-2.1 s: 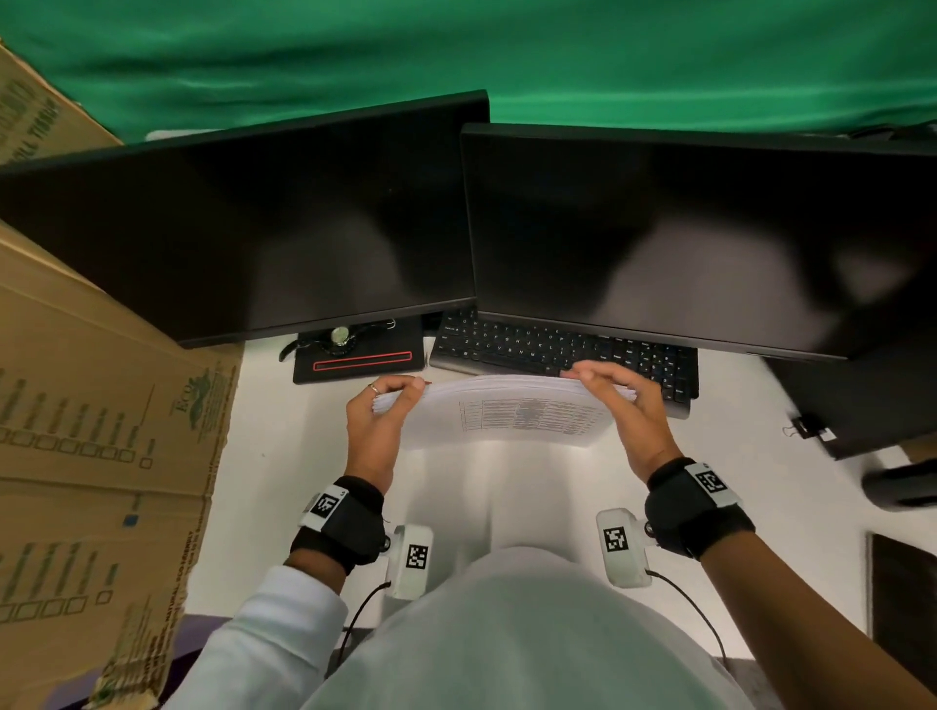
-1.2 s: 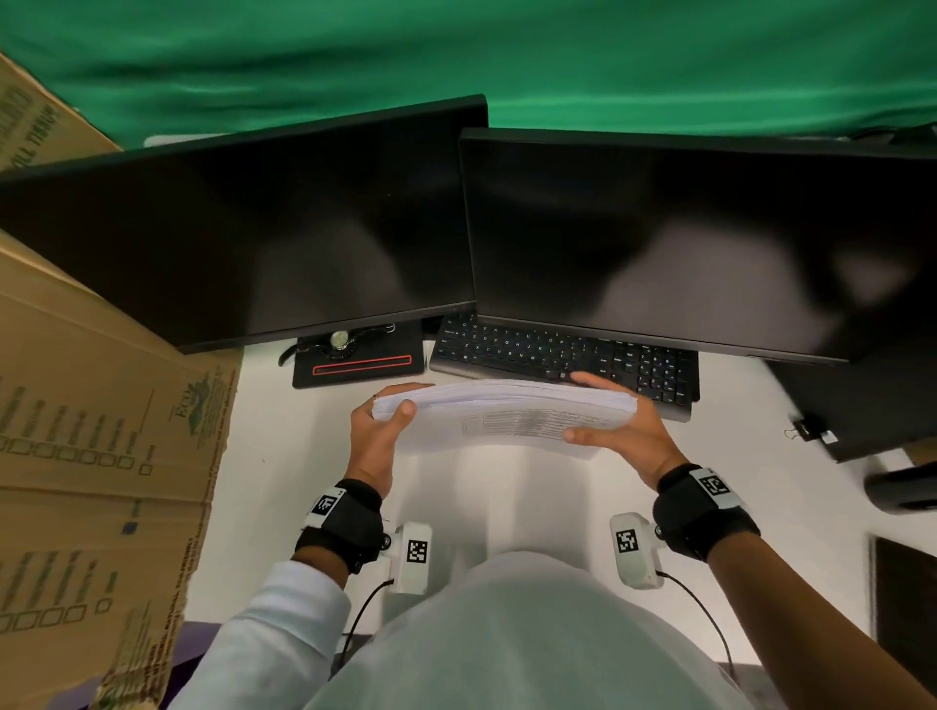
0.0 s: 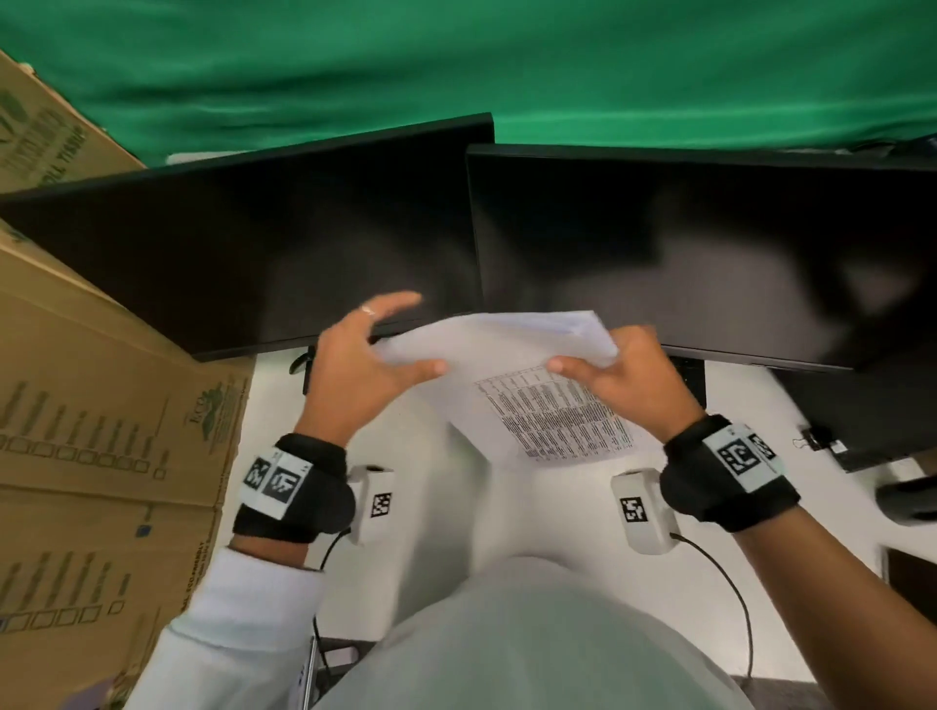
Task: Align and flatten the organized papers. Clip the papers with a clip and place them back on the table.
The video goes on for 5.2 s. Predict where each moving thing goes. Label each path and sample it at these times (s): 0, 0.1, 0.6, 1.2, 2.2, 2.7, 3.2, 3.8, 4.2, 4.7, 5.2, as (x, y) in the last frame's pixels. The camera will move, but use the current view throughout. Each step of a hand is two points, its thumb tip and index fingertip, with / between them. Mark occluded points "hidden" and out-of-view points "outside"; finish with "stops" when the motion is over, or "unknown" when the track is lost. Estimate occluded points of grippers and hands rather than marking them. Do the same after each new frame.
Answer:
stack of printed papers: (524, 389) (526, 385) (513, 392) (514, 395) (498, 397) (499, 401) (502, 409) (546, 423) (579, 447) (554, 462) (534, 483)
black binder clip: (813, 439) (813, 439) (813, 439) (813, 439) (813, 439) (813, 439) (813, 439) (813, 439) (766, 448) (718, 457) (637, 436)
left hand: (443, 362)/(420, 301) (429, 382)/(399, 303) (472, 384)/(460, 355) (454, 344)/(455, 370) (437, 344)/(422, 357) (438, 347)/(435, 374) (463, 411)/(456, 382) (516, 388)/(509, 378) (577, 409)/(557, 399) (543, 430)/(530, 419) (533, 449)/(516, 430)
right hand: (540, 364)/(567, 375) (566, 359)/(570, 345) (546, 393)/(560, 358) (577, 345)/(583, 369) (524, 400)/(533, 371) (531, 405)/(538, 374) (535, 411)/(542, 379) (607, 420)/(614, 371) (786, 453)/(792, 417) (717, 458)/(711, 454) (634, 444)/(629, 432)

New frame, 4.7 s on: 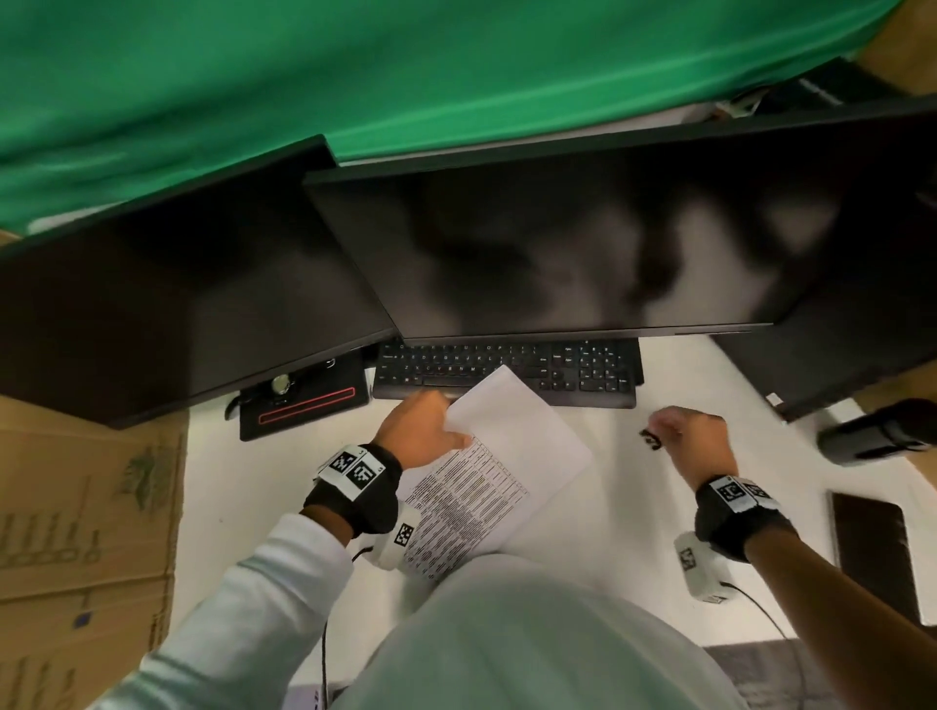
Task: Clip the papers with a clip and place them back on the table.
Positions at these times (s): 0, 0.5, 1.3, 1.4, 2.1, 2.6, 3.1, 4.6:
stack of printed papers: (488, 473) (470, 498) (464, 507) (463, 507) (458, 509) (454, 503) (450, 503) (456, 488)
black binder clip: (650, 438) (549, 442) (556, 428) (558, 427) (543, 439) (534, 451) (524, 455) (523, 416)
left hand: (471, 442)/(459, 432) (462, 465)/(447, 446) (453, 473)/(442, 455) (454, 471)/(443, 453) (451, 470)/(441, 451) (452, 460)/(437, 425) (445, 466)/(433, 436) (451, 460)/(438, 437)
right hand: (657, 432)/(652, 430) (566, 439)/(557, 429) (568, 424)/(561, 408) (570, 427)/(563, 414) (554, 450)/(555, 428) (543, 461)/(544, 436) (532, 464)/(534, 444) (503, 430)/(539, 375)

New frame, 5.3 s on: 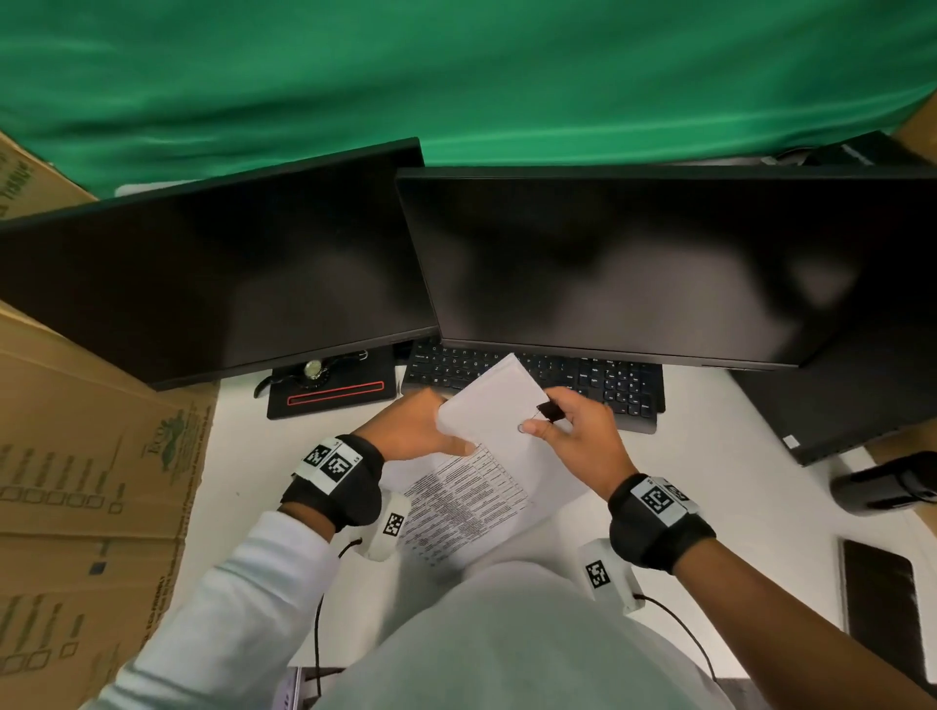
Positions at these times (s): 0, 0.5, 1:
stack of printed papers: (483, 468) (355, 517) (285, 516)
black binder clip: (550, 411) (369, 414) (270, 429)
left hand: (472, 453)/(471, 432) (318, 508)/(312, 488) (247, 514)/(215, 515)
right hand: (524, 422)/(528, 407) (430, 442)/(432, 444) (467, 497)/(452, 494)

